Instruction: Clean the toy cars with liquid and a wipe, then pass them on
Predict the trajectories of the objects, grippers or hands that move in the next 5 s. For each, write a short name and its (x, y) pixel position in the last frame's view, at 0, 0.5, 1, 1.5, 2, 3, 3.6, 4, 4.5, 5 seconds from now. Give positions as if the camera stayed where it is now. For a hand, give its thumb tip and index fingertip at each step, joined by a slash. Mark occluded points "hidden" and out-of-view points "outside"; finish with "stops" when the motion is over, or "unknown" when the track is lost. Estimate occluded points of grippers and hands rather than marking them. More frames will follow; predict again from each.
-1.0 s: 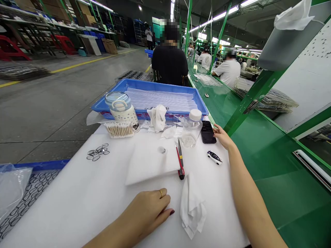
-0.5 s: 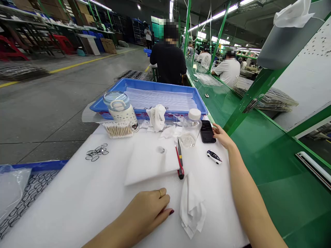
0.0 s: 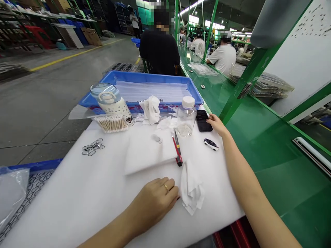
left hand: (175, 191)/(171, 200) (172, 188)/(179, 188) (170, 190)/(182, 188) (165, 191)/(177, 190) (163, 194)/(177, 191) (160, 191)/(161, 201) (160, 197)/(158, 205) stops
right hand: (205, 120)/(206, 114) (198, 124)/(207, 119) unknown

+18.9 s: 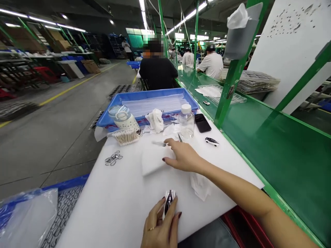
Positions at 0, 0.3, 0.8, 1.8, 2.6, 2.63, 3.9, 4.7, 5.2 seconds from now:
clear plastic syringe: (161, 144) (161, 145) outside outside (170, 157) (170, 157) (187, 172) (194, 170) (174, 130)
white and black toy car: (169, 204) (173, 208) (182, 194) (179, 201) (179, 205) (179, 206) (180, 201) (180, 202) (182, 205)
left hand: (170, 215)/(174, 197) (172, 227)/(177, 199) (186, 195)/(174, 189) (186, 210)/(177, 191) (180, 211)/(178, 191) (180, 211)/(178, 191) (184, 201)/(174, 192) (185, 201)/(175, 193) (187, 212)/(177, 196)
right hand: (166, 159)/(167, 143) (158, 148)/(162, 149) (176, 166)/(170, 166) outside (166, 161)/(162, 155) (165, 165)/(161, 156) (190, 159)/(193, 179) (192, 151)/(196, 176) (176, 122)/(170, 142)

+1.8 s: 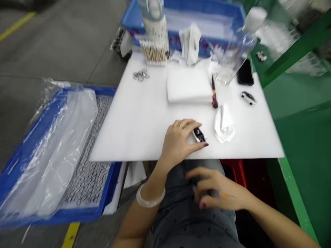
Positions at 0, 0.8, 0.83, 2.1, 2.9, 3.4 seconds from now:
clear plastic syringe: (207, 193) (223, 74) (222, 75) (235, 104) (239, 107) (231, 44)
left hand: (205, 142)/(201, 125) (197, 141)/(200, 126) (197, 141)/(200, 126) (210, 133)/(200, 124) (211, 133)/(200, 125) (207, 143)/(202, 128)
right hand: (196, 203)/(196, 203) (218, 75)/(208, 73) (216, 79)/(206, 74) (255, 82)/(236, 114) (258, 76)/(239, 113) (253, 18)/(224, 57)

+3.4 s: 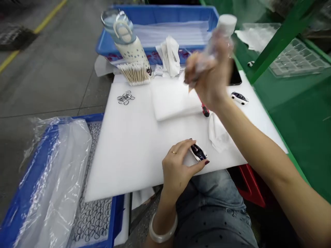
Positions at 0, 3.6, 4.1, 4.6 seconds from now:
clear plastic syringe: (206, 59) (188, 81) stops
white cloth wipe: (219, 134) (316, 14) (264, 157) (214, 169)
white and black toy car: (198, 152) (190, 145) stops
small black ring part: hidden hidden (144, 145) (195, 154)
left hand: (204, 158)/(195, 144) (149, 144)/(156, 144) (142, 144)/(147, 141) (193, 154)/(195, 147)
right hand: (221, 34)/(201, 75) outside (272, 129)/(269, 145) (195, 152)/(198, 160)

